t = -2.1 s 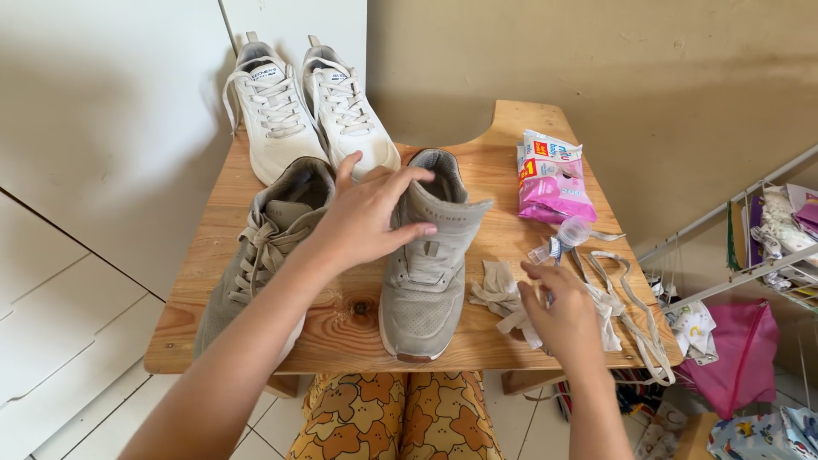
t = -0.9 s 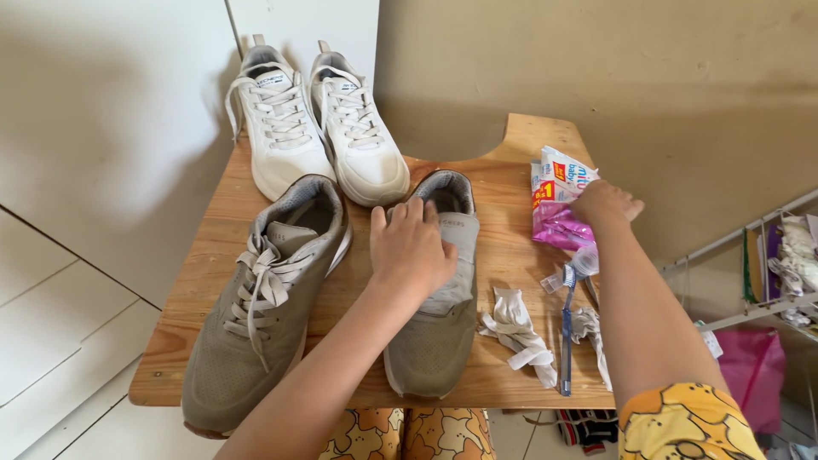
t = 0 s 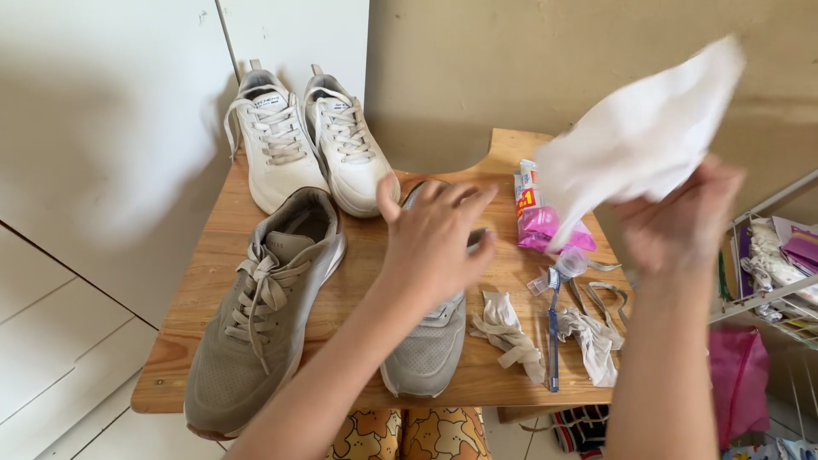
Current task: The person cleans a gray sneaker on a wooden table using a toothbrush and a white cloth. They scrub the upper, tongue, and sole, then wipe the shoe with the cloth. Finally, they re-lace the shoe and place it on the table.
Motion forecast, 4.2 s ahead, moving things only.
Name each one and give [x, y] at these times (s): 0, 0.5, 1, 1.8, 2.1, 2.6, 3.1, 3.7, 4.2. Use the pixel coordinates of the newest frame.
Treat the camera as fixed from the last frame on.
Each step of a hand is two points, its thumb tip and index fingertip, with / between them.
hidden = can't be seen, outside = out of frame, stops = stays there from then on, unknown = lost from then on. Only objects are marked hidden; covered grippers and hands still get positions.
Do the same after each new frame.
gray sneaker without laces: [428, 307] [428, 307] [393, 304] [429, 322] [421, 294] [418, 295] [416, 295] [424, 281] [402, 309]
white wet wipe: [645, 134] [509, 379] [436, 246] [541, 284] [474, 244] [496, 365] [496, 251] [367, 358] [428, 300]
left hand: [495, 231]/[486, 186] [483, 412]/[490, 328] [399, 249]/[393, 202] [469, 250]/[464, 183] [445, 236]/[454, 217] [440, 253]/[437, 249] [458, 225]/[451, 231] [446, 234]/[451, 244] [443, 241]/[443, 252]
right hand: [742, 156]/[668, 133] [536, 367]/[488, 328] [439, 265]/[471, 215] [577, 285]/[559, 273] [464, 258]/[454, 280] [547, 378]/[522, 352] [485, 240]/[473, 228] [350, 442]/[340, 402] [436, 319]/[449, 283]

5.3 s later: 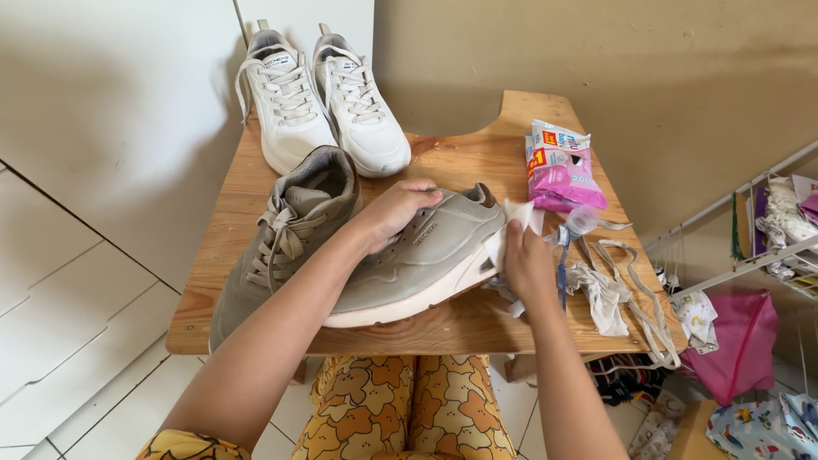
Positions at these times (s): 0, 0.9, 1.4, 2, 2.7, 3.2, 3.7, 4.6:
gray sneaker without laces: [422, 262] [415, 257] [408, 267] [416, 266] [421, 270] [435, 295] [448, 292] [456, 273]
white wet wipe: [518, 227] [493, 201] [457, 248] [495, 198] [555, 334] [484, 276] [555, 348] [485, 345]
left hand: [440, 195]/[443, 209] [421, 191]/[425, 201] [422, 190]/[425, 199] [425, 193]/[427, 206] [434, 192]/[426, 204] [472, 227]/[466, 227] [516, 244]/[526, 218] [457, 256]/[417, 228]
right hand: [506, 225]/[508, 232] [491, 201]/[490, 217] [434, 265]/[444, 238] [484, 205]/[492, 206] [611, 315]/[573, 294] [477, 304]/[476, 290] [597, 370]/[575, 338] [501, 394]/[493, 386]

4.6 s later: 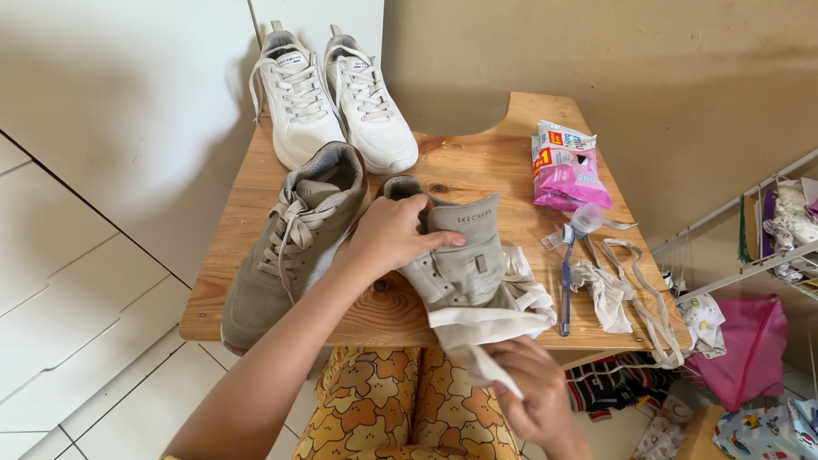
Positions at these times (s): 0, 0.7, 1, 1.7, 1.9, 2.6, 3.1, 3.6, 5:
gray sneaker without laces: [458, 262] [466, 264] [460, 264] [442, 249] [429, 257] [437, 247] [436, 245] [437, 251] [432, 246]
white wet wipe: [486, 335] [534, 298] [543, 309] [434, 279] [449, 272] [516, 191] [452, 278] [426, 297] [371, 323]
left hand: [459, 247]/[421, 220] [432, 265]/[426, 220] [405, 284]/[386, 266] [379, 248]/[380, 265] [380, 250]/[364, 277] [417, 253]/[388, 271] [406, 252]/[382, 275] [412, 254]/[395, 274] [395, 238]/[386, 272]
right hand: [500, 382]/[493, 376] [505, 331]/[520, 299] [580, 336]/[565, 330] [388, 312]/[394, 265] [461, 284]/[446, 251] [537, 194]/[530, 182] [446, 305]/[443, 284] [437, 318]/[420, 299] [389, 354]/[378, 345]

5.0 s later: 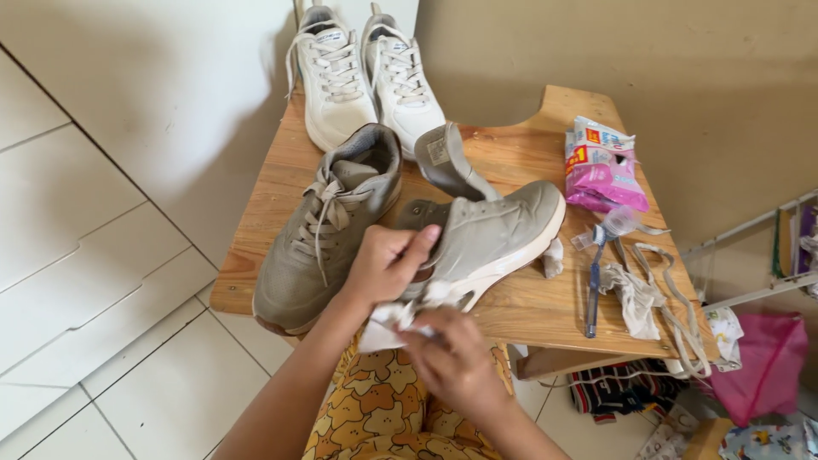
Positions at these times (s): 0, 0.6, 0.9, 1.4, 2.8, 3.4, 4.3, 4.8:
gray sneaker without laces: [476, 245] [476, 270] [483, 266] [474, 241] [550, 222] [547, 217] [510, 173] [502, 157]
white wet wipe: [403, 317] [489, 225] [464, 237] [413, 290] [554, 300] [652, 153] [509, 256] [507, 166]
left hand: [434, 233]/[419, 267] [434, 264]/[416, 288] [439, 268]/[414, 289] [404, 244]/[406, 268] [587, 172]/[493, 104] [572, 136]/[480, 38] [503, 92]/[441, 16] [493, 87]/[437, 11]
right hand: [419, 350]/[409, 340] [495, 238]/[495, 237] [481, 262]/[479, 256] [428, 308]/[427, 303] [551, 322]/[557, 316] [633, 210]/[627, 197] [502, 272]/[500, 275] [519, 197]/[518, 201]

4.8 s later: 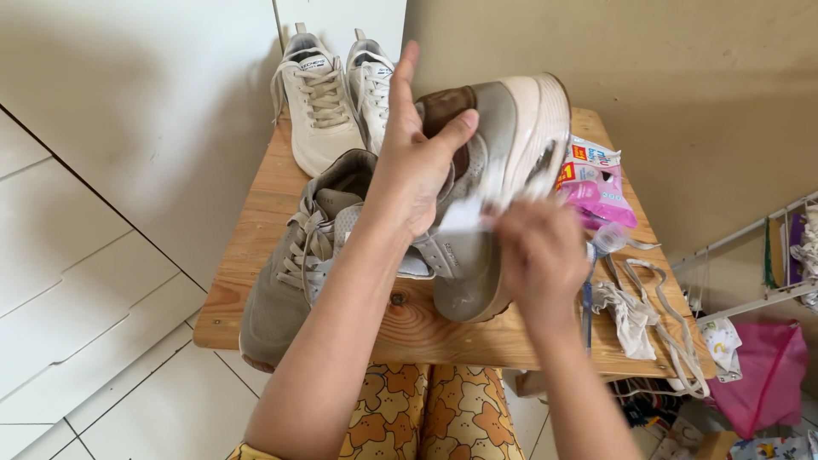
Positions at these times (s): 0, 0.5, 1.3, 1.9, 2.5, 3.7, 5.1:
gray sneaker without laces: [488, 192] [483, 192] [473, 229] [485, 245] [482, 239] [493, 248] [489, 275]
white wet wipe: [492, 207] [522, 263] [593, 251] [587, 262] [578, 274] stops
gray sneaker with laces: [302, 258] [302, 258] [302, 258] [302, 258] [302, 258] [337, 266] [318, 272]
left hand: [477, 119]/[418, 43] [467, 109]/[405, 43] [501, 124]/[426, 83] [540, 129]/[516, 123] [486, 72]/[481, 97] [387, 272]/[334, 201] [473, 260]/[458, 252]
right hand: [508, 224]/[506, 229] [523, 275]/[521, 277] [583, 256]/[589, 250] [563, 266]/[574, 259] [593, 265]/[607, 244] [481, 193]/[484, 138] [495, 245]/[519, 179]

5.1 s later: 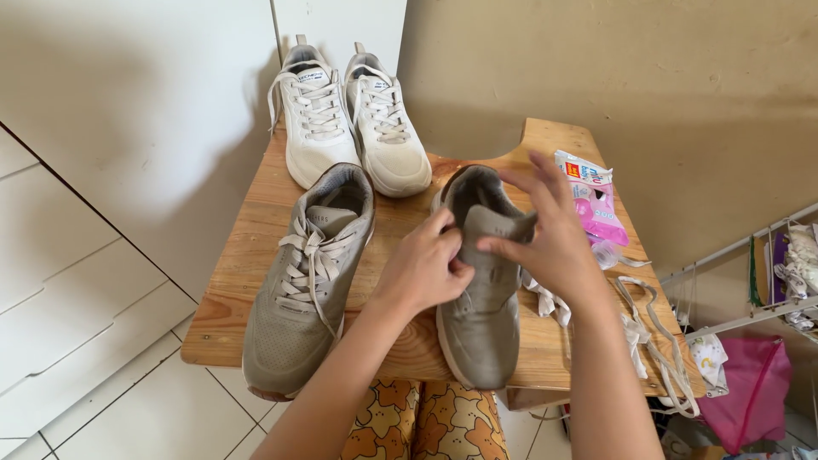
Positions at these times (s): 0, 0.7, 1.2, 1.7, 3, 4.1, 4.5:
gray sneaker without laces: [479, 279] [469, 275] [472, 284] [474, 294] [462, 302] [469, 308] [469, 308]
loose beige shoelace: [661, 342] [661, 342] [661, 342] [661, 342] [669, 332] [494, 365] [475, 350]
left hand: [463, 265]/[448, 257] [469, 227]/[455, 209] [477, 178]/[468, 193] [501, 192]/[472, 228] [500, 355]/[412, 269] [288, 325]/[314, 333] [289, 288]/[273, 267]
right hand: [485, 250]/[508, 184] [502, 274]/[512, 254] [514, 254]/[512, 235] [494, 198]/[484, 211] [693, 358]/[704, 363] [692, 402]/[683, 379] [722, 359]/[710, 350]

